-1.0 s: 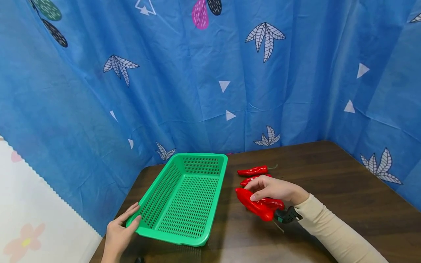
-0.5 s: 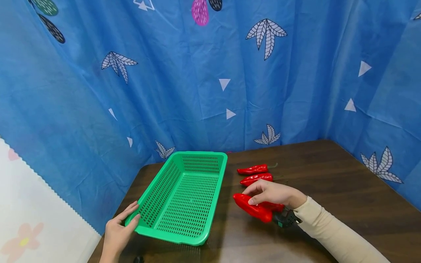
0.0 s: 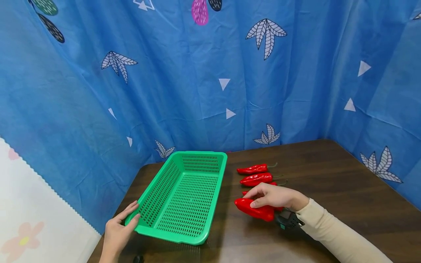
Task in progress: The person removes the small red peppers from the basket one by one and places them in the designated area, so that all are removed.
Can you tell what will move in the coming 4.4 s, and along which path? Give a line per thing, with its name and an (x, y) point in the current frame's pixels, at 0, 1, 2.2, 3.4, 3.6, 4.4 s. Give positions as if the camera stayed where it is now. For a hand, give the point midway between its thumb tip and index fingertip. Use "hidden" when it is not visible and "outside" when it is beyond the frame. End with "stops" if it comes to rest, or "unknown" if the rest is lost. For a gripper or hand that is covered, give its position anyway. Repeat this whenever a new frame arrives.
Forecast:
small red pepper: (255, 210) (262, 216) (267, 218) stops
right hand: (247, 206) (256, 213) (262, 217) (264, 215) (264, 213) (263, 205)

